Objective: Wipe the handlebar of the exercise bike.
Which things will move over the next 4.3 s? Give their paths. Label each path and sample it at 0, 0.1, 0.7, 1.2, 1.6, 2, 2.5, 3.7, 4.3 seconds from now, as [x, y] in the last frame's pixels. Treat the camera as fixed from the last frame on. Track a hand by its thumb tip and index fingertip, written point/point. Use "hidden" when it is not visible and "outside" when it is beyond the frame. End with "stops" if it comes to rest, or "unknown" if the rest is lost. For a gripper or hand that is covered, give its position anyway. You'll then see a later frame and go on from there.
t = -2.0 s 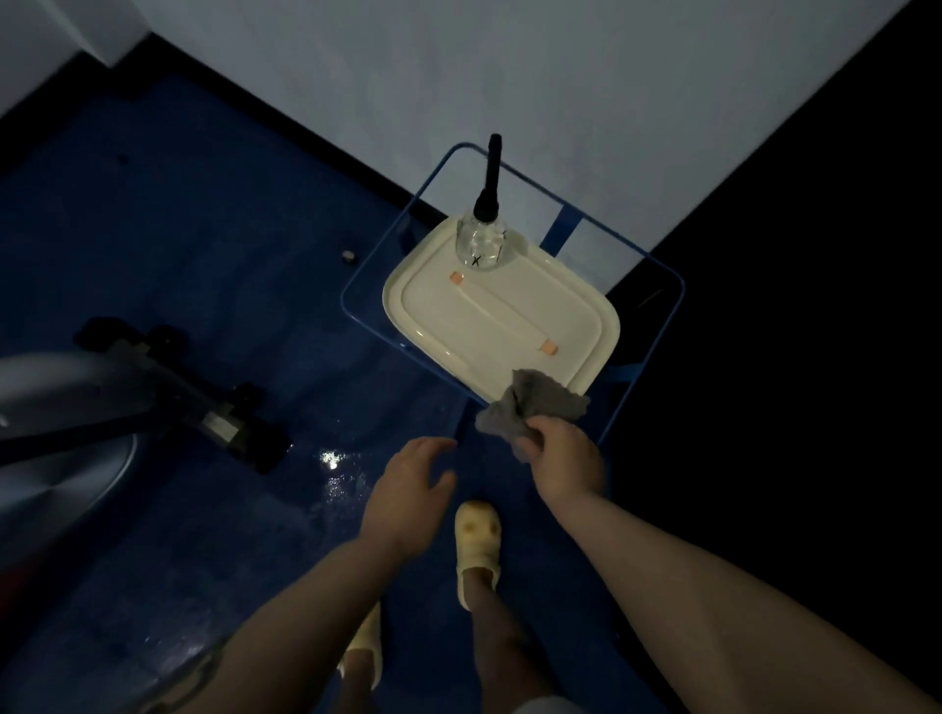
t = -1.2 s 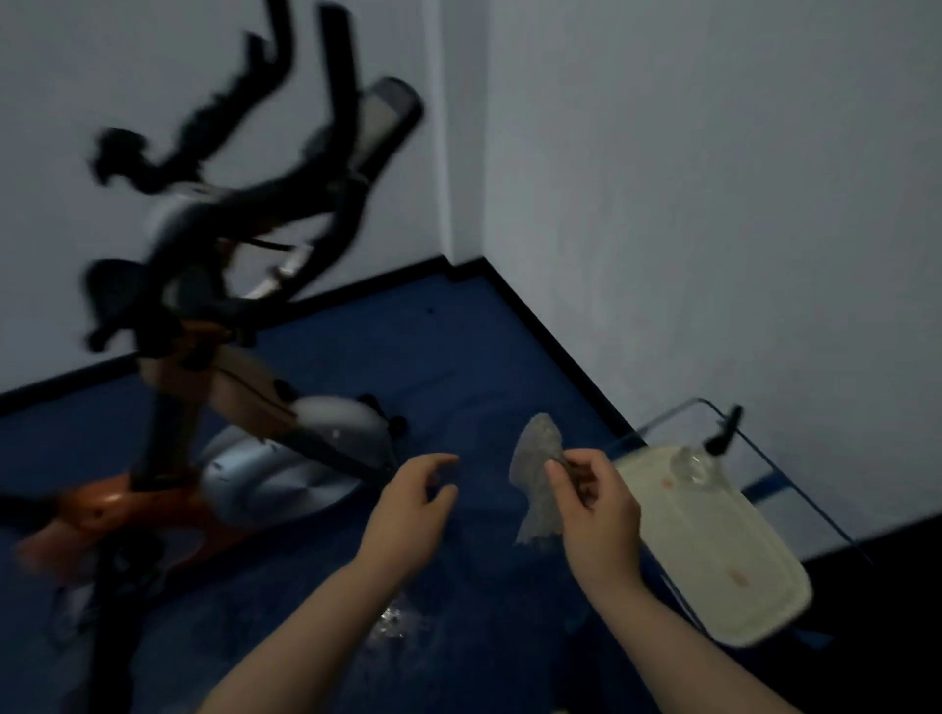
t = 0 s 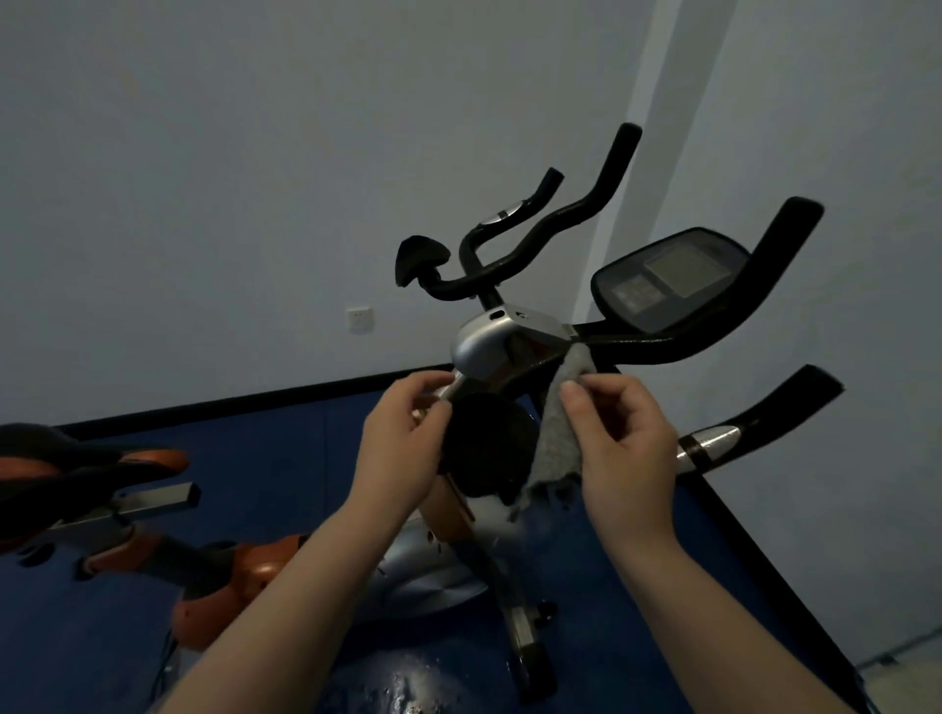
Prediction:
gray cleaning cloth: [556, 434] [525, 420] [492, 405] [488, 420] [497, 402] [494, 404] [511, 434] [504, 462] [499, 454]
left hand: [446, 399]/[455, 374] [450, 398]/[465, 383] [455, 408]/[470, 397] [447, 403]/[468, 402] [448, 406]/[468, 400] [466, 385]/[486, 392] [477, 388]/[487, 413] [465, 404]/[481, 402] [476, 398]/[497, 391]
right hand: [570, 385]/[569, 387] [527, 379]/[529, 382] [466, 436]/[470, 434] [468, 445]/[473, 438] [492, 424]/[502, 420] [475, 426]/[483, 421] [517, 424]/[529, 417] [518, 403]/[524, 425] [516, 403]/[521, 421]

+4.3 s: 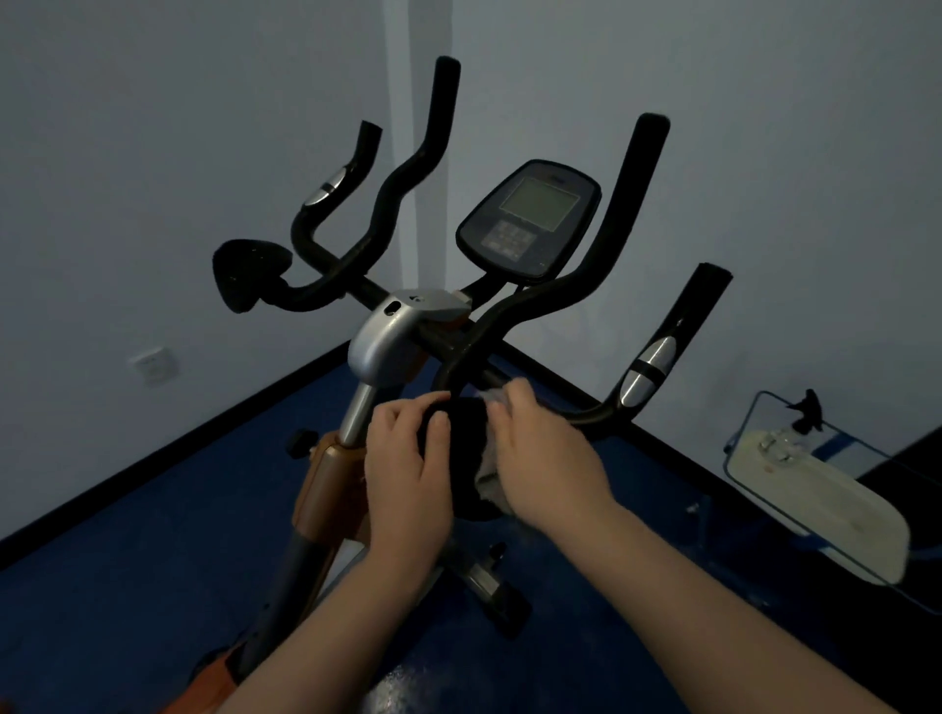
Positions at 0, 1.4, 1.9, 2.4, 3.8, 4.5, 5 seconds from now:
gray cleaning cloth: [490, 459] [494, 363] [610, 384] [652, 332] [504, 389] [480, 306] [457, 344]
left hand: [440, 412]/[454, 394] [450, 384]/[464, 368] [574, 359]/[586, 357] [573, 369]/[584, 373] [436, 383]/[437, 374] [433, 379]/[433, 397] [419, 389]/[438, 381]
right hand: [486, 399]/[493, 414] [477, 369]/[492, 360] [619, 388]/[606, 372] [662, 310]/[669, 302] [504, 385]/[511, 373] [486, 323]/[457, 280] [453, 364]/[436, 347]

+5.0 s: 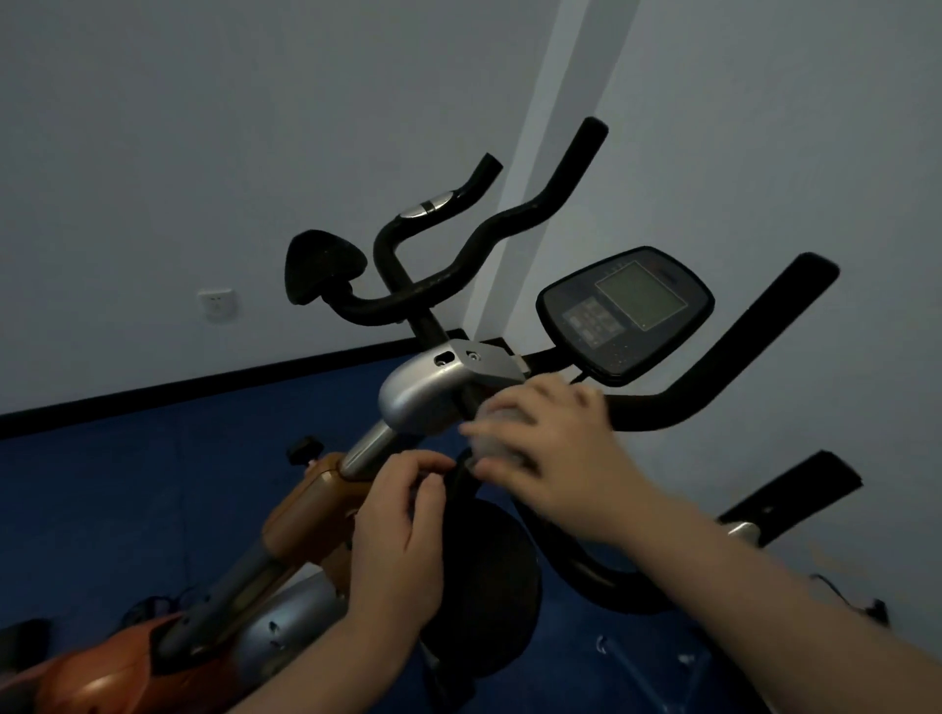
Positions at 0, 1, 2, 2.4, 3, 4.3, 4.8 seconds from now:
gray cleaning cloth: [497, 433] [653, 417] [610, 388] [692, 359] [810, 272] [652, 407] [593, 399]
left hand: [437, 474]/[461, 469] [532, 400]/[560, 399] [540, 387]/[567, 391] [608, 369]/[631, 382] [618, 380]/[621, 404] [518, 417]/[547, 399] [455, 466]/[473, 452]
right hand: [485, 457]/[474, 425] [655, 411]/[636, 378] [580, 413]/[574, 382] [666, 379]/[656, 366] [808, 266]/[852, 224] [650, 370]/[655, 342] [589, 387]/[587, 365]

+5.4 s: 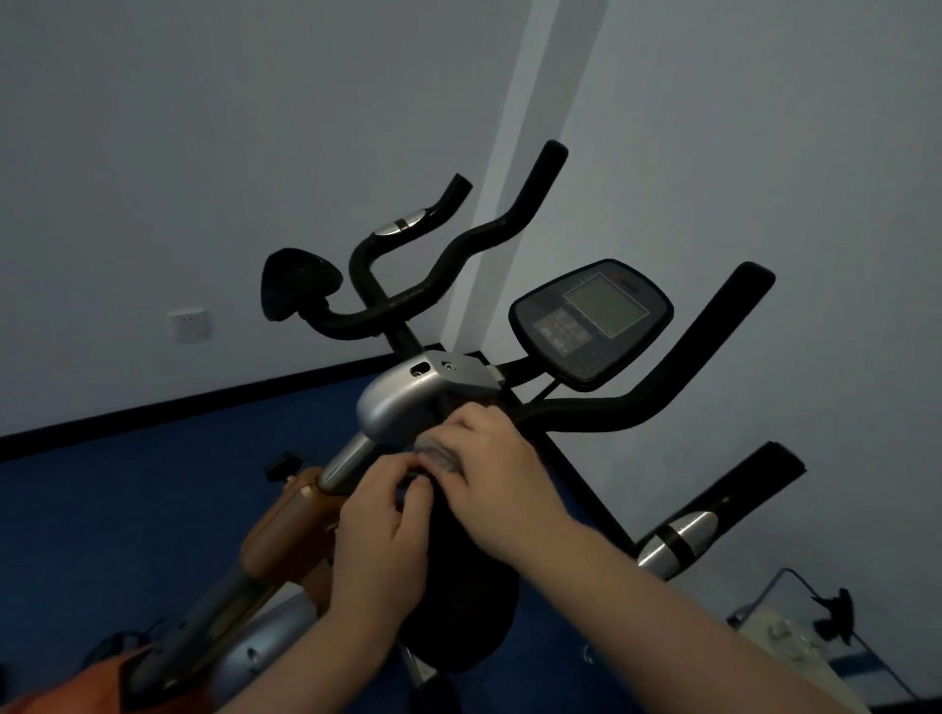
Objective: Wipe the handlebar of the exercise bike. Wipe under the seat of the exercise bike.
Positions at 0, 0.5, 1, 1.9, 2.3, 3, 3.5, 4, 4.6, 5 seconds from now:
gray cleaning cloth: [439, 453] [465, 405] [483, 432] [511, 476] [510, 494] [689, 481] [733, 443] [588, 573] outside outside
left hand: [425, 477]/[446, 465] [422, 475]/[442, 458] [422, 477]/[444, 459] [477, 501]/[486, 482] [492, 500]/[498, 486] [511, 518]/[532, 514] [505, 514]/[532, 519] [462, 572]/[469, 502] outside outside
right hand: [425, 447]/[419, 433] [443, 413]/[447, 401] [437, 418]/[435, 403] [501, 459]/[501, 468] [510, 496]/[509, 467] [712, 476]/[709, 462] [750, 455]/[743, 433] [571, 625]/[583, 572] outside outside

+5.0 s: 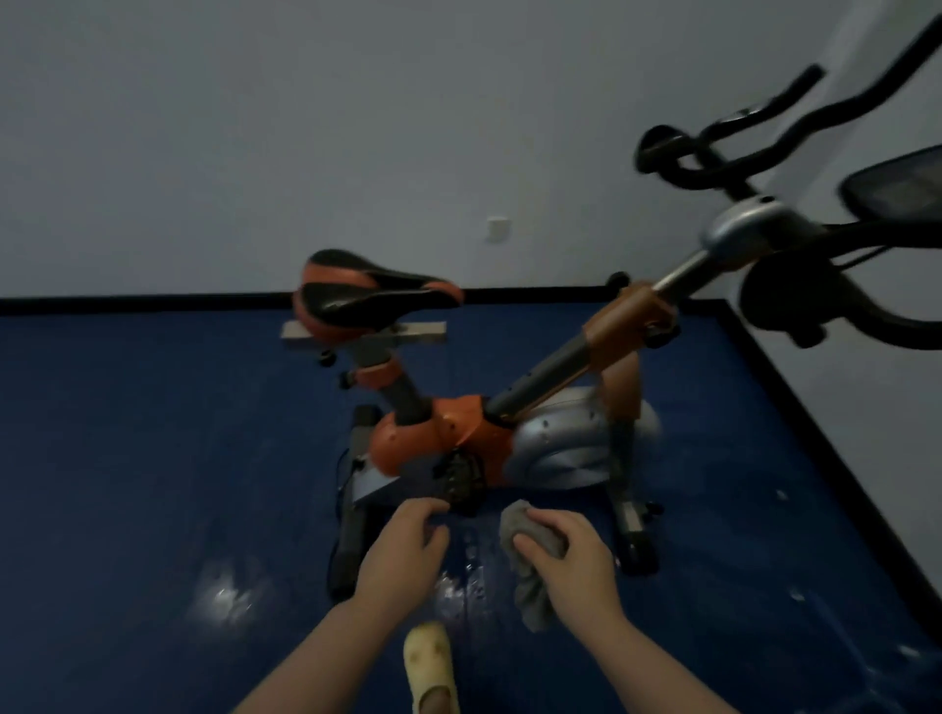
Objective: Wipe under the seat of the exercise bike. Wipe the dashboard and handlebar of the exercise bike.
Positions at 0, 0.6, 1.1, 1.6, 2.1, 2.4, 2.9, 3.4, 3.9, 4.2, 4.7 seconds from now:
gray cleaning cloth: [528, 556] [171, 633] [63, 543] [128, 336] [197, 253] [237, 239] [339, 214] [418, 179] [490, 157] [598, 125] [663, 128]
left hand: [444, 523]/[446, 497] [39, 667]/[57, 631] outside [36, 328]/[50, 315] [143, 233]/[156, 227] [204, 220]/[215, 218] [316, 178]/[327, 177] [413, 148]/[421, 143] [490, 137]/[496, 129] [583, 129]/[591, 120] [653, 127]/[663, 119]
right hand: [517, 538]/[527, 513] [156, 612]/[170, 583] [50, 524]/[73, 500] [119, 324]/[134, 313] [197, 243]/[208, 237] [239, 232]/[251, 227] [346, 203]/[360, 206] [426, 171]/[437, 176] [499, 147]/[512, 150] [602, 123]/[621, 110] [658, 134]/[673, 122]

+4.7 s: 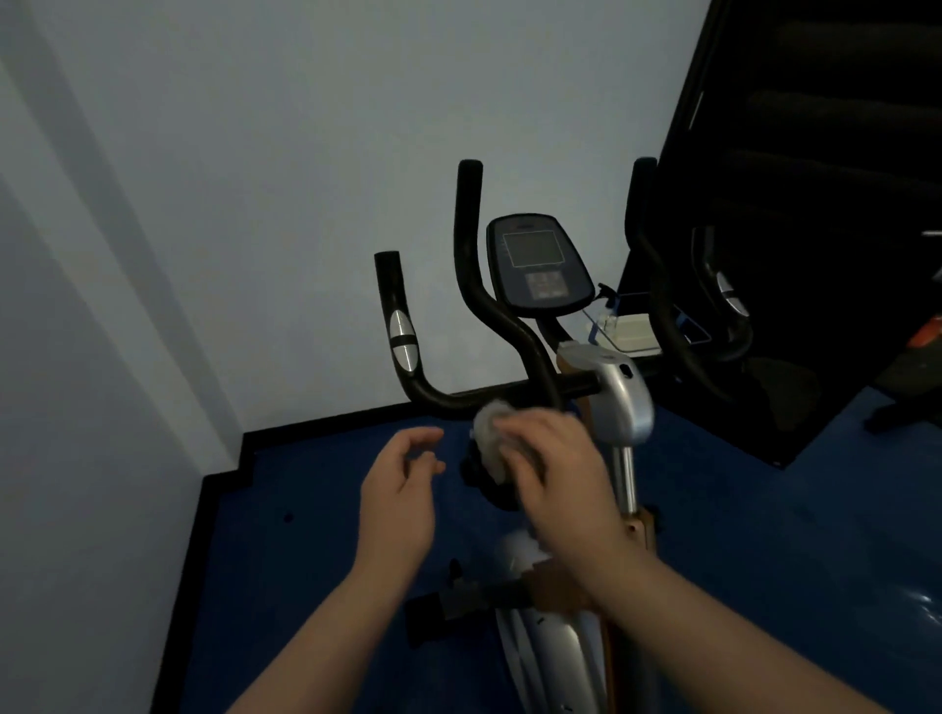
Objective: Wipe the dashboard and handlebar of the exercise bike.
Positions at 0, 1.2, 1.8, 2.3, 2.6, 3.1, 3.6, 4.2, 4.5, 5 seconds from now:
gray cleaning cloth: [493, 437] [516, 424] [516, 410] [547, 424] [537, 419] [577, 431] [553, 395] [527, 341] [496, 312] [473, 281]
left hand: [426, 450]/[446, 432] [473, 419]/[503, 429] [493, 394]/[511, 426] [487, 401]/[510, 411] [480, 405]/[507, 405] [503, 395]/[515, 378] [513, 393]/[516, 378] [508, 395]/[515, 378] [439, 301]/[440, 279] [420, 278]/[410, 248]
right hand: [507, 448]/[496, 421] [523, 449]/[512, 421] [520, 398]/[519, 403] [552, 428]/[544, 421] [545, 411]/[538, 412] [560, 437]/[564, 434] [538, 397]/[547, 392] [514, 346]/[523, 342] [487, 313]/[499, 308] [459, 286]/[476, 286]

